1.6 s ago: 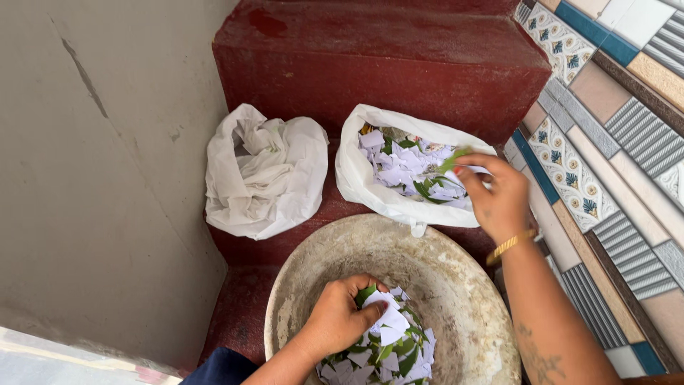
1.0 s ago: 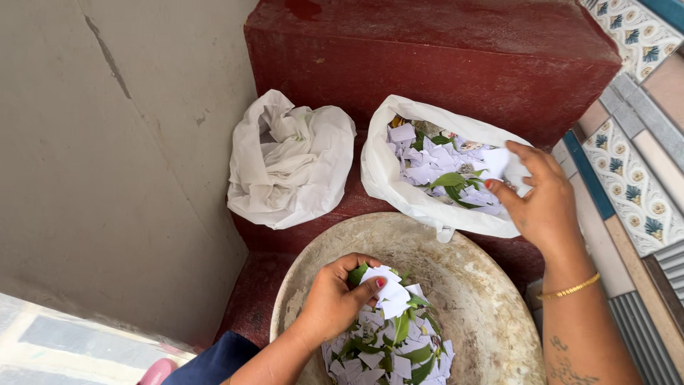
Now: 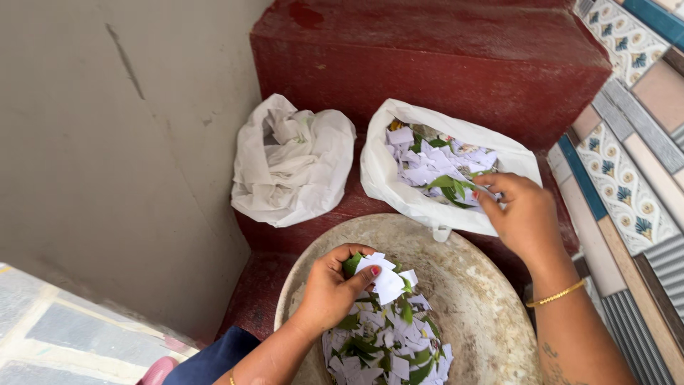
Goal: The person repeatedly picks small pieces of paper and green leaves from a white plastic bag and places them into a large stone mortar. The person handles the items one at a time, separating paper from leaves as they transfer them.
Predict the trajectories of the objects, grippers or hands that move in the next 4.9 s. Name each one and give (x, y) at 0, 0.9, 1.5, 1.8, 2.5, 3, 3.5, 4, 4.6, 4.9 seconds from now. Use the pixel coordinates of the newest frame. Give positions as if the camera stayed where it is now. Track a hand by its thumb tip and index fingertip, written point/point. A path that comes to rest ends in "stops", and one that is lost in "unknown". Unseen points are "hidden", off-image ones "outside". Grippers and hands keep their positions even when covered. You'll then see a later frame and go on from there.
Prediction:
handful of paper scraps and leaves: (379, 276) (370, 265) (367, 263) (366, 266) (361, 265) (360, 265) (362, 265) (369, 275) (371, 280) (375, 278)
paper scrap with leaf bit: hidden (397, 275) (442, 240) (438, 244) hidden hidden hidden hidden hidden hidden
white paper scrap: hidden hidden hidden hidden hidden hidden hidden hidden (375, 272) (393, 260)
left hand: (377, 270)/(376, 257) (369, 261)/(367, 249) (365, 261)/(364, 249) (364, 262)/(363, 250) (359, 260)/(357, 249) (358, 262)/(357, 250) (358, 260)/(357, 249) (366, 265)/(364, 258) (374, 270)/(373, 265) (376, 276)/(375, 262)
right hand: (468, 199)/(468, 186) (410, 268)/(401, 256) (459, 233)/(449, 227) (454, 237)/(447, 232) (503, 167)/(499, 162) (517, 162)/(511, 159) (504, 163)/(497, 155) (444, 204)/(437, 177) (391, 286)/(393, 264) (407, 259)/(404, 254)

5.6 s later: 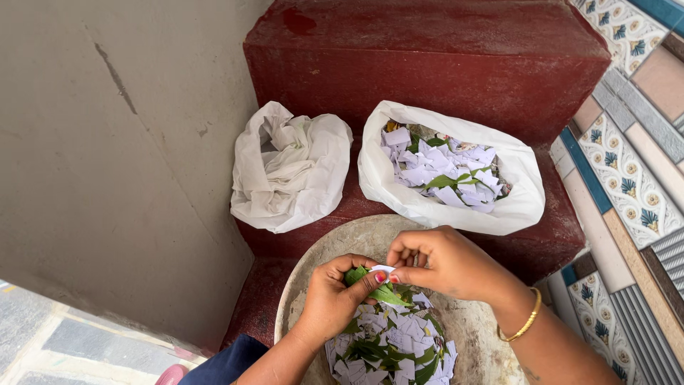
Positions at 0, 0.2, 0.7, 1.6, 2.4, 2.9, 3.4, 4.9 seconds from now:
white paper scrap: (383, 271) (395, 257) hidden hidden hidden hidden hidden hidden
white paper scrap: hidden hidden hidden hidden hidden (392, 271) (440, 209) hidden
right hand: (398, 278)/(396, 269) (408, 258)/(403, 250) (416, 245)/(410, 228) (477, 181)/(479, 177) (422, 247)/(412, 229) (403, 268)/(403, 263) (458, 212)/(454, 201) (466, 199)/(473, 176)

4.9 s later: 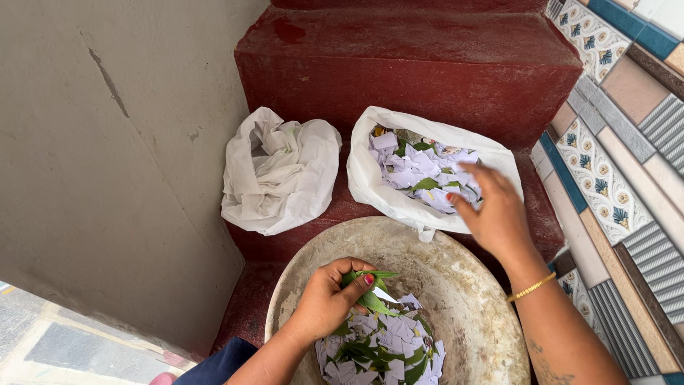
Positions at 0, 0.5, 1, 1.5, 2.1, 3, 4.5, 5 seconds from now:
handful of paper scraps and leaves: (370, 291) (367, 289) (369, 282) (366, 291) (364, 283) (351, 285) (352, 283) hidden
left hand: (371, 280)/(376, 273) (372, 280)/(376, 268) (369, 275)/(373, 262) (372, 281)/(373, 259) (358, 265)/(369, 256) (349, 255)/(368, 253) (348, 277)/(348, 233) (345, 262)/(342, 223)
right hand: (448, 195)/(454, 173) (394, 260)/(394, 257) (395, 261)/(390, 250) (414, 229)/(408, 219) (413, 225)/(407, 208) (430, 201)/(430, 192) (368, 309)/(364, 281) (364, 286)/(365, 281)

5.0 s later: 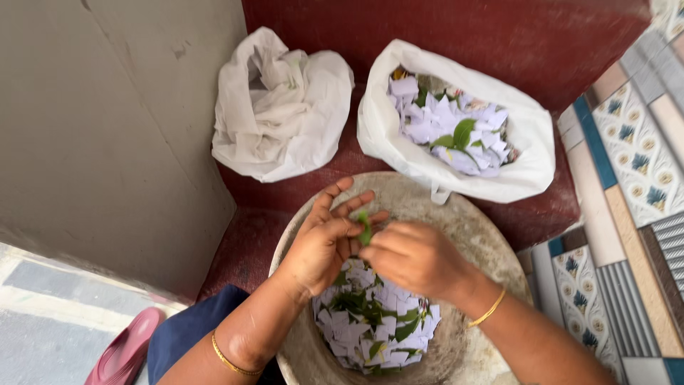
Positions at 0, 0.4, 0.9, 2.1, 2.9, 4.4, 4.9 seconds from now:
handful of paper scraps and leaves: hidden hidden hidden hidden (384, 252) (383, 216) (388, 224)
left hand: (352, 229)/(350, 184) (357, 212)/(356, 218) (360, 244)/(357, 239) (357, 309)/(360, 299) (394, 260)/(382, 246) (394, 218)/(388, 214) (391, 221)/(389, 215)
right hand: (371, 258)/(372, 253) (444, 162)/(468, 132) (420, 187)/(424, 172) (431, 226)/(430, 221) (435, 230)/(429, 216) (447, 228)/(428, 199) (443, 188)/(434, 164)

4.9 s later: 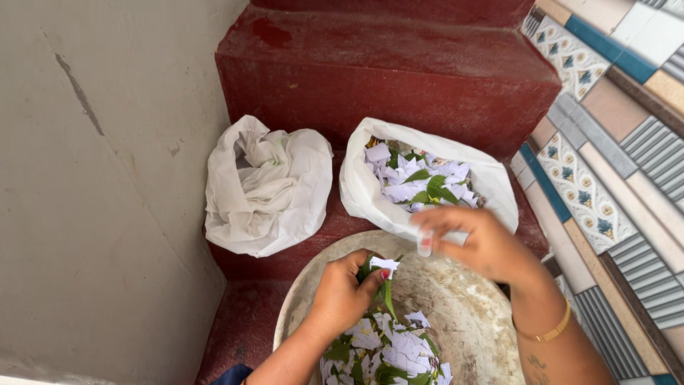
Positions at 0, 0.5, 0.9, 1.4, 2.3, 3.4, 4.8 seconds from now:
handful of paper scraps and leaves: (381, 278) (384, 279) (379, 281) (380, 282) (379, 281) (378, 279) (370, 301)
right hand: (425, 241)/(414, 220) (408, 274)/(396, 255) (424, 239)/(419, 233) (397, 272)/(392, 261) (406, 264)/(398, 253) (392, 284)/(392, 264) (447, 219)/(457, 188)

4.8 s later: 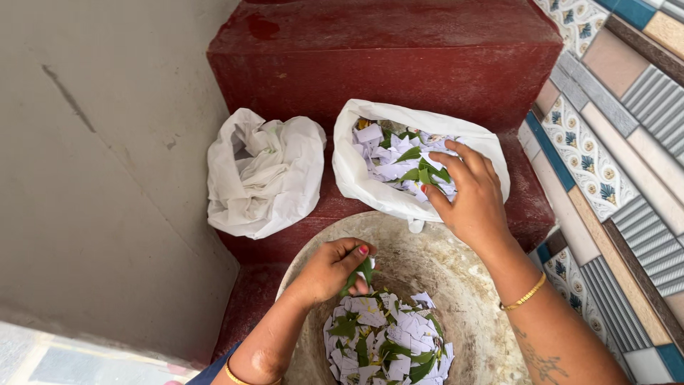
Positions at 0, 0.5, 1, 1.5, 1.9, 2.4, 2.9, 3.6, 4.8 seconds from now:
handful of paper scraps and leaves: hidden hidden hidden hidden hidden hidden (383, 291) (362, 277) (355, 273)
left hand: (363, 248)/(374, 253) (369, 272)/(371, 274) (365, 296)/(376, 290) (418, 357)/(414, 328) (403, 373)/(409, 303) (410, 331)/(415, 329) (379, 293)/(378, 278) (361, 280)/(357, 265) (355, 273)/(351, 261)
right hand: (426, 189)/(433, 158) (445, 222)/(443, 209) (431, 264)/(429, 257) (437, 275)/(437, 265) (433, 280)/(435, 269) (430, 278)/(430, 268) (422, 268)/(413, 254) (431, 216)/(429, 206) (376, 268)/(373, 260)

